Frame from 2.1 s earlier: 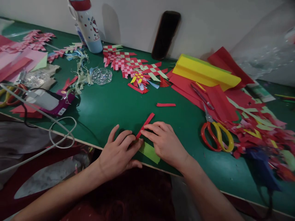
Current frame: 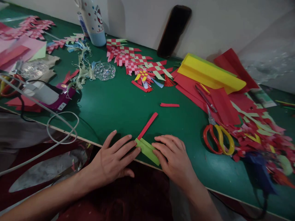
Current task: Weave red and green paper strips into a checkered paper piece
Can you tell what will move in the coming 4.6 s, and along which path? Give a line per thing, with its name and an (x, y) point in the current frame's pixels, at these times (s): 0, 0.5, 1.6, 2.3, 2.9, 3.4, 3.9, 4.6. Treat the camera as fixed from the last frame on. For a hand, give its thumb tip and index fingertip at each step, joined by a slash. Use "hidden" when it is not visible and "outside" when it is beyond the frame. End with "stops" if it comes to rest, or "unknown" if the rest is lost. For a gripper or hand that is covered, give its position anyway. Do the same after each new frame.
right hand: (156, 149)/(152, 146) (152, 149)/(150, 142) (150, 140)/(145, 136) (145, 140)/(141, 137) (151, 148)/(141, 144) (159, 152)/(142, 145) (158, 150)/(143, 143) (154, 142)/(142, 135)

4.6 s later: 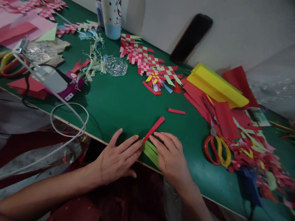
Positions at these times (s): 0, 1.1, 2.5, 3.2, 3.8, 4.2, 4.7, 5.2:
left hand: (138, 174)/(143, 149) (138, 172)/(142, 148) (139, 164)/(145, 148) (135, 169)/(145, 149) (134, 169)/(145, 150) (135, 171)/(145, 149) (139, 172)/(146, 149) (131, 172)/(147, 150)
right hand: (159, 146)/(148, 137) (153, 135)/(149, 129) (151, 134)/(149, 129) (167, 156)/(163, 148) (166, 164)/(161, 156) (164, 165)/(161, 154) (158, 166)/(153, 157) (158, 166)/(153, 157)

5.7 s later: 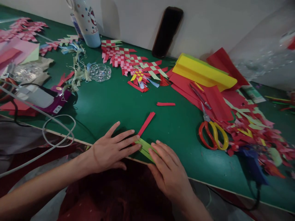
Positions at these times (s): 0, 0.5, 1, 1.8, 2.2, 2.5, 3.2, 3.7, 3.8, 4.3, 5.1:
red and green woven paper strips: (144, 147) (143, 146) (141, 157) (144, 153) (149, 148) (152, 142) (157, 135) (149, 139) (147, 141) (138, 140) (138, 141)
left hand: (128, 168)/(140, 146) (131, 166)/(141, 143) (133, 161)/(138, 157) (139, 149)/(142, 148) (142, 145)/(146, 146) (147, 137)/(150, 138) (149, 135)/(151, 132) (140, 131)/(142, 138) (138, 134)/(139, 141) (126, 134)/(136, 138) (128, 164)/(133, 144)
right hand: (151, 162)/(148, 150) (146, 162)/(142, 150) (150, 167)/(143, 164) (156, 155)/(148, 150) (153, 153)/(150, 150) (154, 147)/(159, 151) (158, 139)/(158, 142) (168, 138)/(155, 133) (169, 140)/(157, 134) (145, 154)/(139, 143) (145, 150)/(140, 140)

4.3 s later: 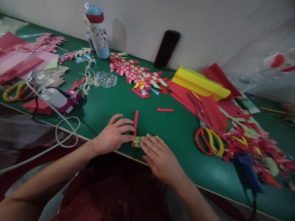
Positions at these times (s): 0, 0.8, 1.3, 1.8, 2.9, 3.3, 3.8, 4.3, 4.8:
left hand: (127, 135)/(136, 139) (128, 162)/(133, 144) (126, 165)/(136, 147) (126, 163)/(136, 147) (126, 163)/(136, 147) (126, 163)/(135, 147) (126, 162)/(135, 146) stops
right hand: (144, 154)/(139, 144) (144, 151)/(140, 141) (142, 150)/(137, 141) (143, 151)/(138, 143) (149, 155)/(143, 150) (150, 153)/(146, 148) (154, 150)/(150, 148) (153, 147)/(152, 146) (142, 150)/(139, 144)

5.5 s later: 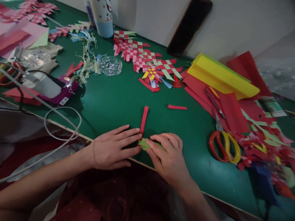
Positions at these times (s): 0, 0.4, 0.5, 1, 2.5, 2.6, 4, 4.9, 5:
left hand: (130, 163)/(141, 148) (131, 162)/(142, 149) (131, 162)/(141, 149) (131, 162)/(142, 149) (145, 130)/(144, 130) (145, 130)/(144, 130) (143, 128)/(144, 128) (145, 133)/(141, 131) (145, 133)/(141, 131)
right hand: (148, 147)/(145, 141) (147, 144)/(145, 141) (148, 143)/(145, 140) (147, 138)/(140, 131) (148, 152)/(143, 143) (151, 145)/(146, 138) (146, 141)/(140, 136) (162, 141)/(168, 138) (162, 141)/(168, 138)

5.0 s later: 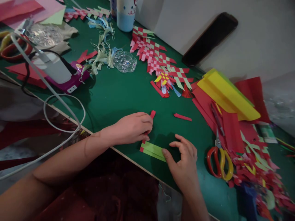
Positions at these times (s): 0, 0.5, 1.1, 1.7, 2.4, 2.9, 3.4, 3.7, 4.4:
folded red paper strip: (183, 117) (183, 117) (183, 117) (183, 117) (182, 118) (187, 146) (176, 163) (173, 162) (166, 173)
left hand: (150, 138)/(146, 135) (150, 138)/(147, 135) (151, 136)/(148, 135) (135, 169)/(144, 149) (133, 175)/(145, 150) (133, 163)/(145, 148) (134, 164)/(143, 151) stops
right hand: (165, 148)/(170, 146) (165, 149)/(169, 145) (159, 150)/(168, 144) (162, 150)/(169, 145) (188, 121)/(186, 114) (190, 149)/(188, 147) (181, 174)/(177, 170) (175, 172)/(171, 167) (170, 174)/(166, 170)

